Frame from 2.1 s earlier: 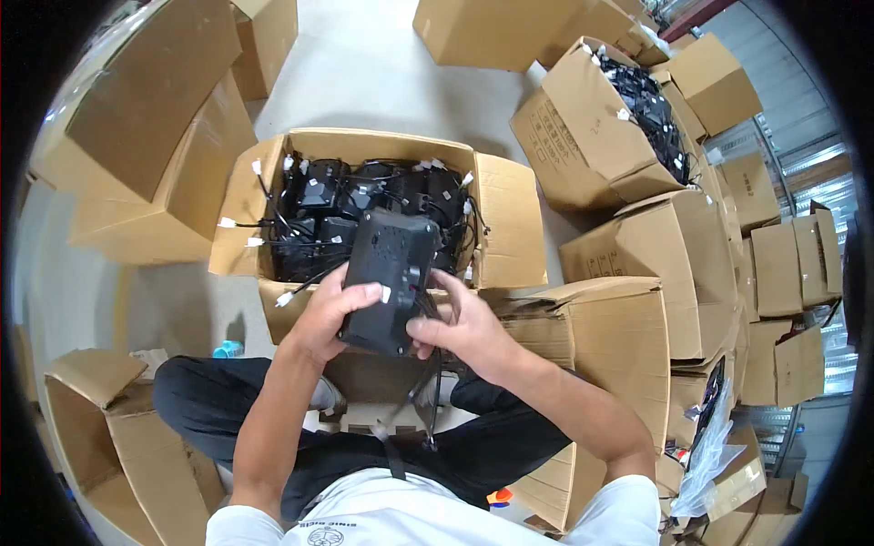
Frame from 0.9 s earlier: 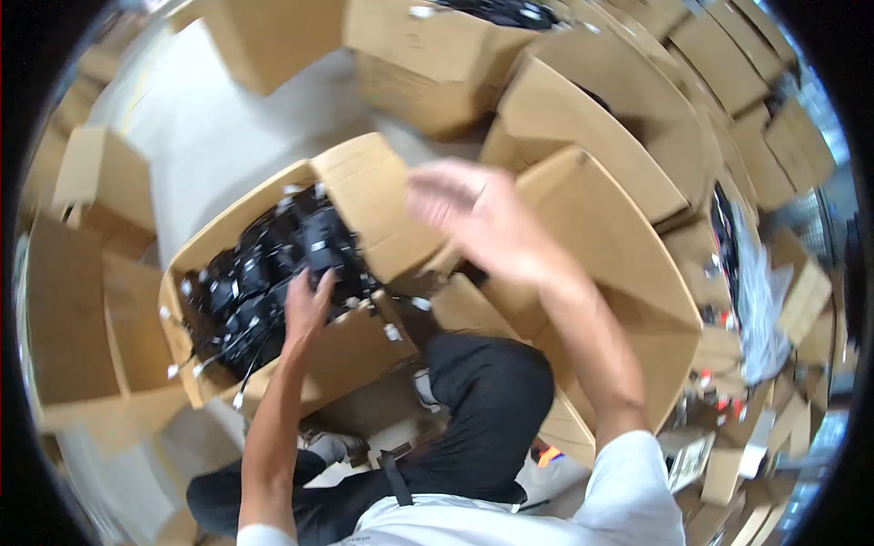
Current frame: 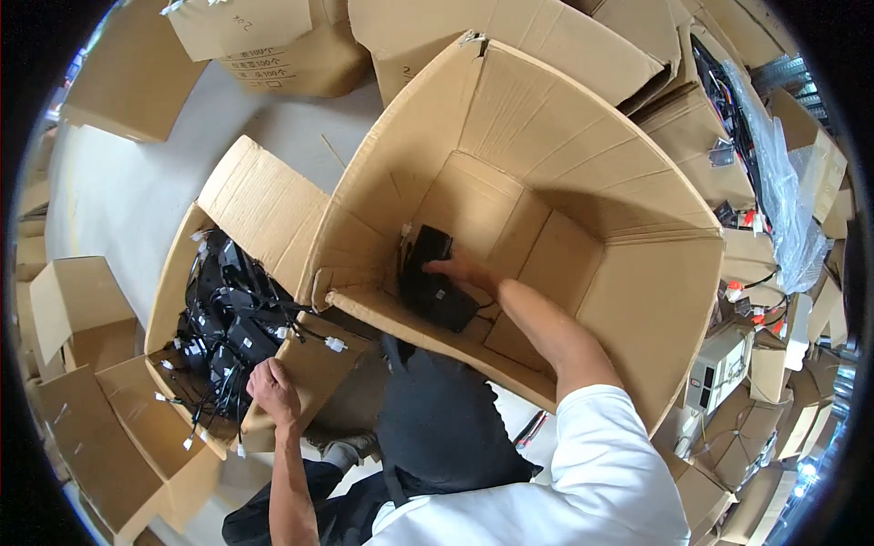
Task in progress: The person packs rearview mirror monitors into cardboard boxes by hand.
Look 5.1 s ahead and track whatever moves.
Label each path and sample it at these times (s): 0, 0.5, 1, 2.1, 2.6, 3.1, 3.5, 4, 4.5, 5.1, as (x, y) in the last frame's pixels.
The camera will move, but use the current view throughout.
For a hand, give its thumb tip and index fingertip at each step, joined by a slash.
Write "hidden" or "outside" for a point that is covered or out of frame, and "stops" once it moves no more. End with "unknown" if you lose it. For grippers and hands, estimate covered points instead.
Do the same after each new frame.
black monitor with cables: (445, 300) (443, 293) (434, 270) (221, 487) (241, 506) (281, 500) (339, 525) (197, 495) (219, 533) (271, 509)
black monitor with cables: (430, 253) (449, 259) (528, 99) (216, 465) (227, 469) (284, 471) (331, 479) (394, 418) (377, 426) hidden
left hand: (274, 363)/(275, 362) (282, 355)/(283, 358) (340, 433)/(314, 432) (210, 470)/(207, 447) (237, 507)/(202, 471) (272, 496)/(256, 476) (326, 504)/(326, 487) (194, 520)/(188, 506) (211, 527)/(209, 512) (252, 505)/(234, 476)
right hand: (427, 270)/(428, 245) (443, 287)/(446, 278) (550, 105)/(507, 110) (239, 451)/(204, 463) (220, 435)/(230, 430) (296, 431)/(284, 427) (329, 481)/(348, 475) (391, 400)/(375, 394) (383, 417)/(371, 410) (268, 459)/(285, 453)

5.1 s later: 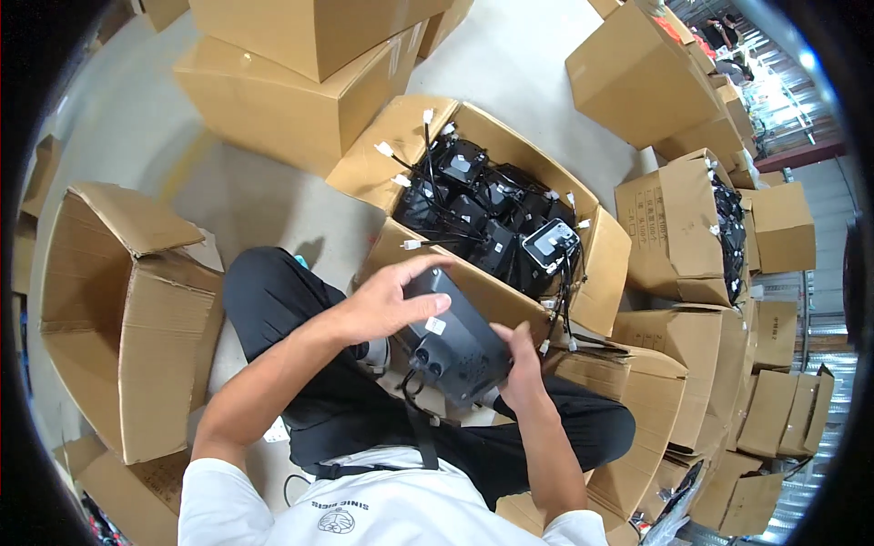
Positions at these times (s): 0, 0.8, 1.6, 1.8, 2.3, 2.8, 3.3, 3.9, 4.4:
black monitor with cables: (453, 334) (497, 351) (552, 184) (502, 152) (445, 166) stops
large empty cardboard box: (621, 409) (621, 409) (621, 409) (621, 409) (621, 409) (621, 409) (601, 436) (610, 494) (642, 524)
left hand: (446, 305)/(451, 268) (418, 181)/(401, 179) (479, 176)/(486, 198) (443, 197)/(438, 186) (353, 172)/(335, 168) (337, 171)/(329, 179) (387, 158)/(371, 154) (572, 288)/(569, 283) (583, 320)/(577, 314)
right hand: (506, 325)/(473, 325) (487, 379)/(486, 353) (566, 197)/(547, 183) (513, 159)/(501, 155) (433, 173)/(457, 179) (563, 283)/(576, 272) (541, 462)/(550, 470) (549, 524)/(553, 524) outside

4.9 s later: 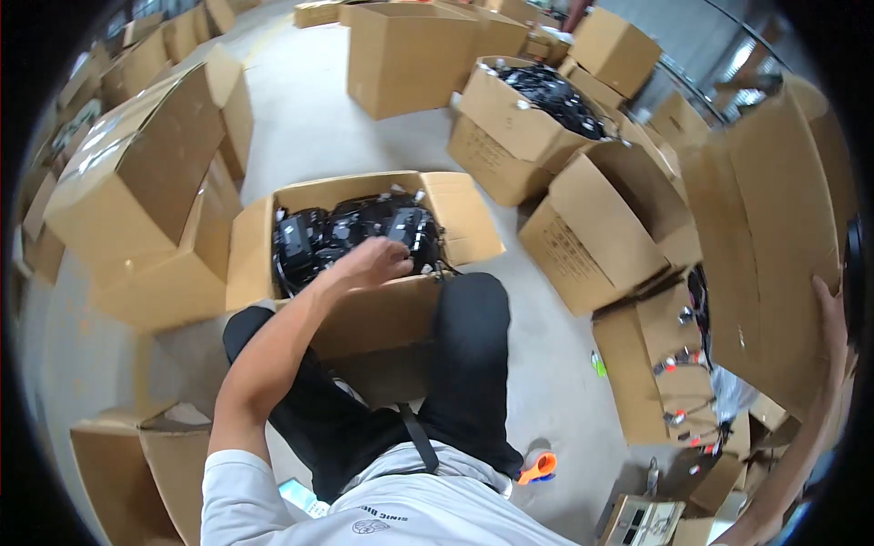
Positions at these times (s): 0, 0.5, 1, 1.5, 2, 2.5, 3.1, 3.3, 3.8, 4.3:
large empty cardboard box: (765, 246) (688, 206) stops
cardboard box full of monitors: (355, 253) (355, 253) (355, 253) (355, 253) (357, 250) (362, 253) (330, 255) (336, 254) (356, 248) (397, 249)
left hand: (412, 269)/(409, 265) (231, 320)/(237, 327) (277, 345)/(280, 347) (269, 334)/(278, 338) (297, 296)/(295, 290) (322, 285)/(304, 268) (261, 292)/(267, 304) (289, 291)/(285, 286) (323, 306)/(311, 291) (326, 314)/(312, 291)

